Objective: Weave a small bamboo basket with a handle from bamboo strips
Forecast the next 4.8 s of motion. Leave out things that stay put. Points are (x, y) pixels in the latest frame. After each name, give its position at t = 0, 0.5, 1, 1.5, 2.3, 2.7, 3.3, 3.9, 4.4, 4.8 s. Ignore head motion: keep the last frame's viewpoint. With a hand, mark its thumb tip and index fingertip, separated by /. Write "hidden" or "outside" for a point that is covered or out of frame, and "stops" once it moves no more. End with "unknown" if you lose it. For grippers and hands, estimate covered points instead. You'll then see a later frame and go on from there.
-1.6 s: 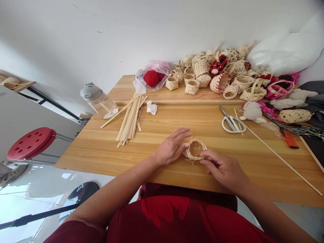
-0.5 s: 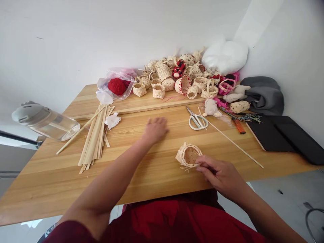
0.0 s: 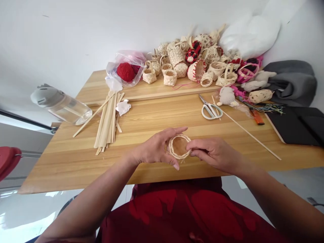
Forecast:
small woven bamboo basket with a loose rim strip: (179, 146) (175, 132) (176, 133) (175, 134) (173, 136) (174, 136) (176, 137) stops
left hand: (183, 171)/(191, 129) (186, 144)/(174, 120) (187, 145)/(176, 123) (173, 131)/(174, 126) (165, 133)/(171, 129) (165, 133)/(171, 129) (168, 133)/(173, 129) (167, 133)/(173, 128) (168, 133)/(176, 131) (169, 134)/(174, 132)
right hand: (191, 151)/(185, 151) (185, 123)/(180, 123) (180, 124)/(174, 123) (176, 125)/(175, 118) (173, 127)/(168, 120) (174, 128)/(170, 120) (175, 128)/(167, 126) (173, 123)/(170, 120) (174, 121)/(174, 119) (174, 121)/(172, 119)

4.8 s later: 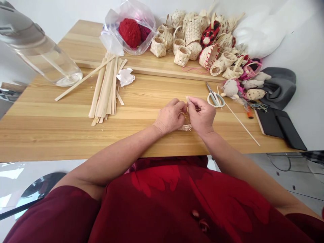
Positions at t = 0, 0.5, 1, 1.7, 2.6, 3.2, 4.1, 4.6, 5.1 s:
left hand: (179, 114)/(185, 113) (179, 114)/(185, 112) (180, 111)/(185, 112) (172, 108)/(177, 107) (174, 110)/(179, 109) (174, 110)/(179, 109) (175, 110)/(178, 109) (175, 110)/(179, 109) (176, 111)/(181, 108)
right hand: (189, 101)/(185, 99) (188, 100)/(185, 99) (188, 101)/(185, 99) (183, 99)/(179, 96) (190, 109)/(186, 110) (186, 106)/(185, 107) (186, 107)/(186, 108) stops

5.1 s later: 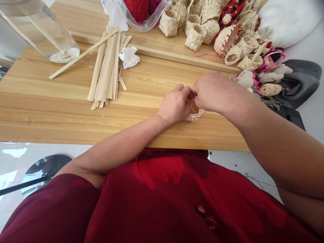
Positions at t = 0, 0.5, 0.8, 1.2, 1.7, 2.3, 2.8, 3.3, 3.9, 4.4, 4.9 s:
small woven bamboo basket with a loose rim strip: (193, 110) (196, 110) (195, 109) (198, 112) (197, 116) (196, 113) stops
left hand: (184, 100)/(190, 98) (188, 101)/(193, 99) (203, 115)/(199, 93) (196, 123)/(202, 103) (197, 126)/(201, 108) (196, 124)/(195, 103) (198, 124)/(194, 104) (199, 125)/(196, 105) (197, 125)/(192, 103) (197, 124)/(193, 104) (198, 124)/(194, 105)
right hand: (194, 97)/(194, 99) (202, 99)/(200, 100) (204, 98)/(202, 104) (206, 101)/(202, 106) (204, 104)/(197, 109) (205, 102)/(197, 106) (202, 102)/(196, 105) unknown

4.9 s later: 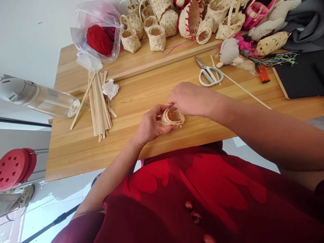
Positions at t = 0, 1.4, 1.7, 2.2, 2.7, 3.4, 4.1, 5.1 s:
small woven bamboo basket with a loose rim strip: (173, 118) (174, 125) (172, 135) (173, 143) (174, 143) (177, 144) stops
left hand: (177, 128)/(170, 110) (175, 127)/(174, 111) (171, 125)/(171, 123) (169, 134)/(173, 133) (167, 133)/(173, 132) (168, 133)/(172, 131) (169, 133)/(172, 133) (169, 133)/(168, 134)
right hand: (174, 104)/(174, 108) (178, 109)/(175, 112) (178, 121)/(177, 124) (179, 128)/(179, 133) (179, 128)/(178, 132) (181, 128)/(180, 132) (182, 127)/(179, 131) (178, 129)/(174, 131)

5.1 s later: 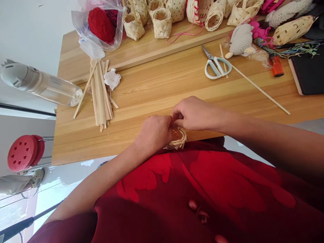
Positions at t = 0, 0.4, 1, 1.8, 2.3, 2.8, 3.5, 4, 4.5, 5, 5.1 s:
small woven bamboo basket with a loose rim strip: (176, 138) (177, 137) (175, 137) (176, 137) (177, 138) (175, 139) (173, 130) stops
left hand: (170, 126)/(169, 127) (171, 125)/(171, 125) (169, 124)/(168, 125) (167, 125)/(172, 127) (168, 126)/(172, 128) (169, 126)/(172, 126) (181, 143)/(172, 115) (177, 138)/(170, 119) stops
right hand: (178, 122)/(175, 124) (182, 121)/(178, 125) (175, 126)/(173, 119) (171, 127)/(171, 117) (177, 128)/(173, 119) (181, 128)/(179, 127) (179, 121)/(180, 120) (179, 119)/(179, 119) (179, 121)/(172, 116) (176, 121)/(170, 117) (176, 119)/(173, 118)

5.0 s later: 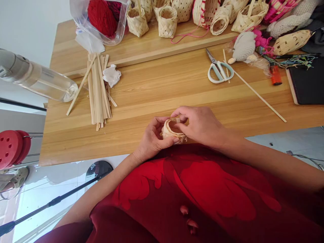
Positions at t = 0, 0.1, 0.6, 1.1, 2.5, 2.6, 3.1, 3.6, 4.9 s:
small woven bamboo basket with a loose rim strip: (174, 130) (174, 131) (176, 133) (177, 133) (177, 136) (177, 136) (175, 131) stops
left hand: (180, 141)/(169, 121) (180, 142)/(170, 121) (181, 144)/(172, 124) (182, 144)/(174, 124) (180, 148)/(175, 127) (180, 148)/(175, 126) (182, 145)/(175, 122) stops
right hand: (178, 123)/(173, 119) (179, 121)/(176, 120) (185, 120)/(181, 124) (185, 121)/(181, 123) (182, 122)/(181, 124) (181, 122)/(181, 125) (179, 124)/(180, 121) (179, 124)/(177, 124) (180, 124)/(179, 126)

